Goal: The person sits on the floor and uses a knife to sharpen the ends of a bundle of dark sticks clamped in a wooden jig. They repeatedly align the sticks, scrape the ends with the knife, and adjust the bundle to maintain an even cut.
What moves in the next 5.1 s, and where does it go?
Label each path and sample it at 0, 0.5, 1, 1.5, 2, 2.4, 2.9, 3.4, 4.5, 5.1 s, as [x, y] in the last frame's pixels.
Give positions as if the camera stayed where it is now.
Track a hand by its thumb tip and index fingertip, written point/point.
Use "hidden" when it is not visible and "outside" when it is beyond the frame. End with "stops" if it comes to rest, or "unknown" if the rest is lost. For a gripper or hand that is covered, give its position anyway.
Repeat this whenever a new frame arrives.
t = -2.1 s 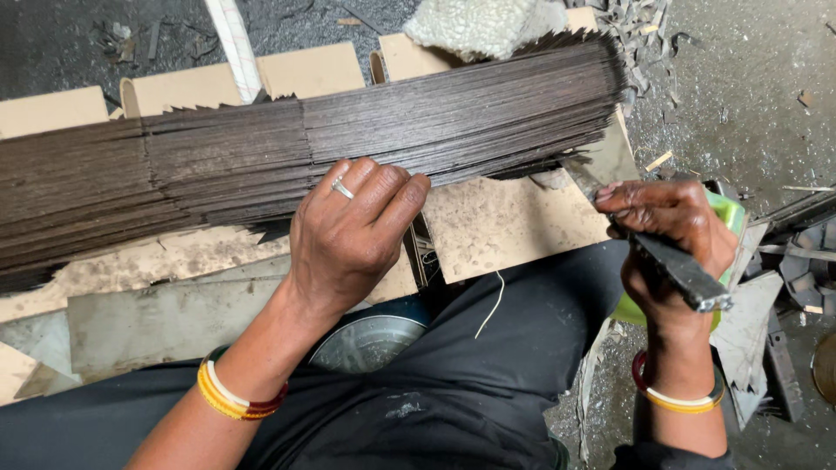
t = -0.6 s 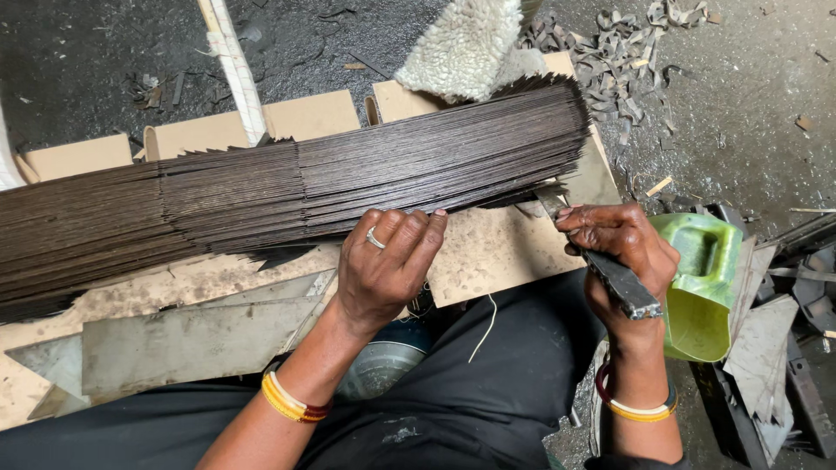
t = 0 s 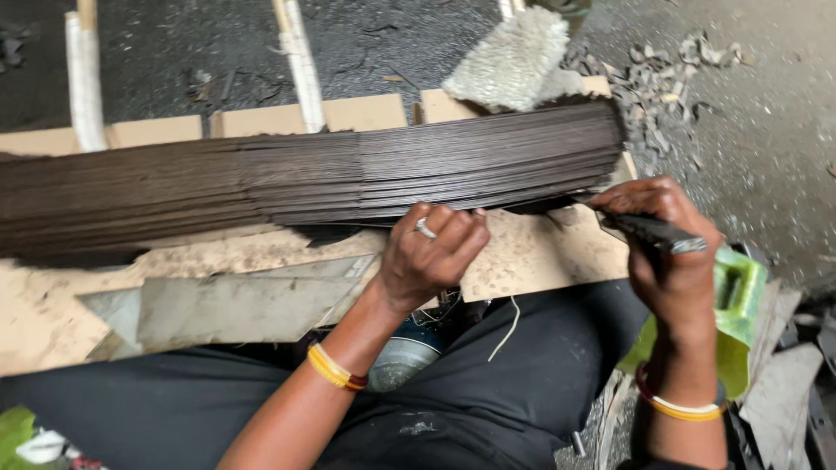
knife with tape-wrapped handle: [637, 227] [585, 235] [542, 242] [505, 248] stops
left hand: [480, 221]/[478, 224] [493, 221]/[492, 218] [486, 222]/[485, 219] [475, 229]/[472, 212] [473, 220]/[466, 224] [471, 217]/[463, 225] [468, 219]/[461, 224] [469, 215]/[462, 217] [467, 222]/[459, 229] [468, 250]/[459, 214]
right hand: [639, 210]/[628, 207] [628, 203]/[623, 180] [645, 281]/[626, 242] [529, 242]/[525, 217] [528, 203]/[528, 208] [532, 202]/[529, 207] [525, 199]/[525, 206] [547, 207]/[534, 205] [540, 213]/[535, 211] [525, 206]/[518, 206]

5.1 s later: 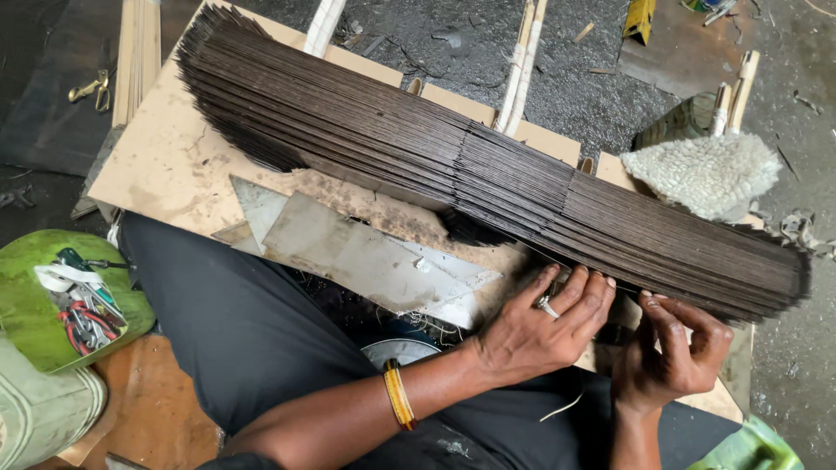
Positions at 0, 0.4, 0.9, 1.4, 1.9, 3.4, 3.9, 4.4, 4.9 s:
grey angle-cut metal sheet: [353, 253] [353, 253] [353, 253] [344, 247] [352, 250] [354, 245] [377, 276] [608, 395] [634, 315]
left hand: [591, 322]/[603, 287] [582, 317]/[601, 278] [553, 321]/[596, 292] [247, 235]/[258, 186] [257, 242]/[257, 191] [273, 257]/[270, 211] [297, 276]/[302, 262] [495, 375]/[529, 375] [491, 284]/[502, 254]
right hand: [647, 306]/[645, 304] [636, 309]/[637, 297] [633, 315]/[633, 300] [365, 316]/[385, 243] [382, 302]/[389, 244] [383, 296]/[392, 246] [404, 320]/[417, 281] [627, 412]/[701, 412] [730, 354]/[714, 332]

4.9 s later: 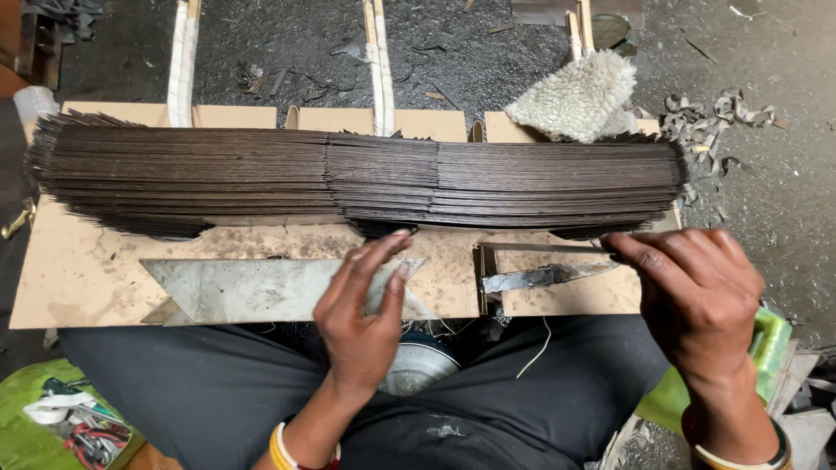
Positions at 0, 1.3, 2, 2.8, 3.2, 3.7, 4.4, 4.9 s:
grey angle-cut metal sheet: [555, 248] [492, 222] [529, 227] [521, 231] [518, 232] hidden hidden hidden
left hand: [410, 270]/[403, 239] [427, 226]/[436, 209] [417, 230]/[428, 214] [441, 236]/[438, 229] [436, 240]/[435, 233] [387, 281]/[393, 240] [306, 332]/[294, 259] [306, 329]/[289, 260]
right hand: [641, 252]/[618, 238] [560, 231]/[527, 201] [640, 223]/[639, 210] [613, 233]/[609, 226] [608, 236]/[605, 231] [563, 257]/[547, 239] [421, 288]/[388, 263] [405, 295]/[386, 267]

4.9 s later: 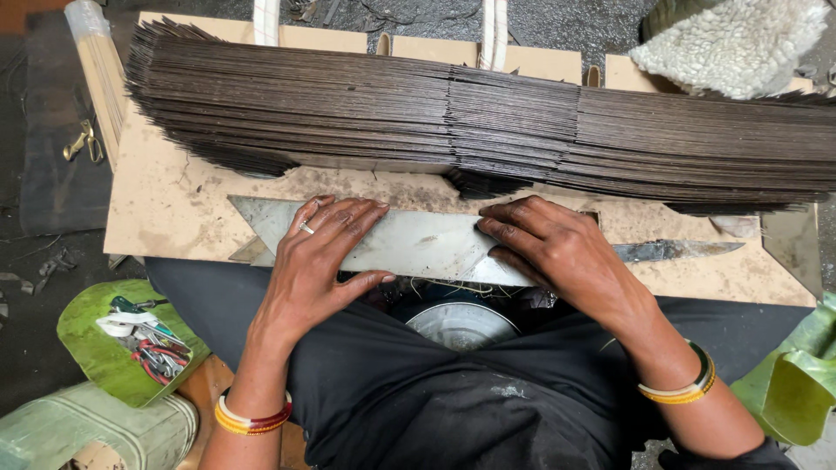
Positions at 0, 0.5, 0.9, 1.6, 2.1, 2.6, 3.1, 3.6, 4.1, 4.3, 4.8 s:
grey trapezoid metal sheet: [389, 242] [389, 242] [389, 242] [387, 243] [384, 245] [382, 252] [257, 210] [126, 173] [203, 264] [352, 264] [387, 240]
left hand: [391, 279]/[381, 205] [392, 279]/[381, 200] [392, 279]/[383, 197] [393, 276]/[377, 188] [390, 276]/[377, 187] [381, 283]/[378, 194] [263, 294]/[214, 164] [227, 260]/[60, 141] [250, 330]/[173, 224] [338, 312]/[329, 222] [372, 283]/[383, 202]
right hand: [501, 255]/[484, 223] [510, 244]/[483, 220] [510, 244]/[485, 221] [502, 247]/[485, 219] [509, 243]/[485, 217] [509, 242]/[483, 212] [615, 256]/[615, 223] [643, 258]/[637, 231] [611, 268]/[603, 235] [535, 249]/[527, 216] [525, 243]/[505, 210]

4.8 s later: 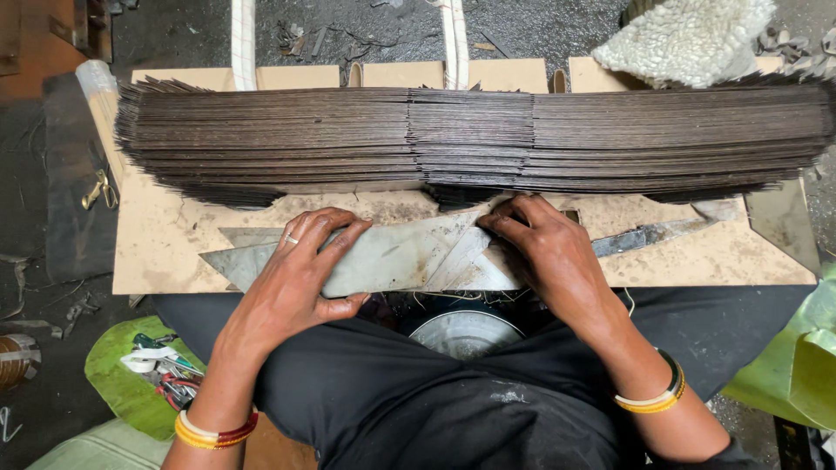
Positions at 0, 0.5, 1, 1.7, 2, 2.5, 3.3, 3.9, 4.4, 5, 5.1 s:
knife with tape-wrapped handle: [640, 236] [640, 236] [640, 236] [640, 236] [640, 236] [640, 236] [640, 236] [640, 236] [640, 236] [627, 246] [627, 250]
grey trapezoid metal sheet: [366, 257] [370, 255] [367, 255] [364, 257] [340, 248] [247, 238] [401, 268] [401, 271] [371, 272] [344, 269] [340, 268]
pointed stained metal sheet: [464, 258] [462, 258] [460, 257] [463, 258] [442, 255] [417, 252] [489, 262] [496, 258] [485, 268] stops
left hand: [363, 300]/[365, 221] [367, 296]/[365, 225] [367, 292]/[357, 222] [367, 296]/[357, 220] [329, 296]/[310, 219] [240, 320]/[189, 229] [390, 314]/[397, 251] [392, 313]/[404, 251] [389, 293]/[414, 248] [368, 273]/[403, 252] [365, 270]/[395, 247]
right hand: [507, 247]/[484, 217] [506, 251]/[486, 219] [499, 250]/[490, 226] [501, 248]/[496, 224] [507, 236]/[500, 215] [527, 236]/[520, 216] [515, 248]/[501, 227] [519, 251]/[507, 233] [537, 263]/[531, 243] [668, 265]/[633, 228] [669, 265]/[643, 235]

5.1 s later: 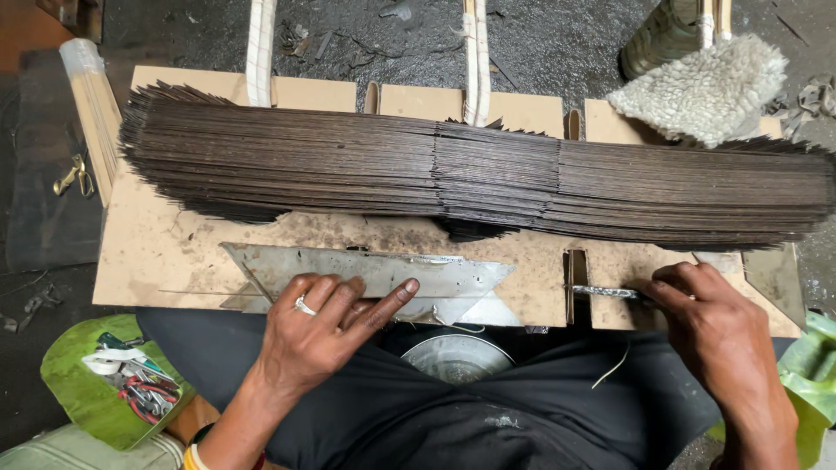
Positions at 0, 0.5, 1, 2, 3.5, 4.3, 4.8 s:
knife with tape-wrapped handle: [627, 294] [664, 297] [633, 268] [638, 260] [697, 366] [411, 335] [411, 335]
grey trapezoid metal sheet: [346, 298] [267, 236] [281, 240] [316, 230] [324, 214] [333, 206] [314, 194]
pointed stained metal sheet: [490, 299] [533, 255] [517, 238] [507, 234] hidden hidden hidden
left hand: [370, 300]/[406, 281] [241, 256]/[208, 227] [253, 256]/[224, 235] [296, 240]/[278, 209] [387, 218]/[421, 191] [395, 209]/[383, 174] [164, 223]/[133, 213]
right hand: [668, 313]/[645, 282] [632, 303]/[661, 299] [576, 270]/[592, 253] [580, 268]/[598, 261] [658, 353]/[666, 344] [430, 232]/[416, 186] [411, 207]/[394, 184]

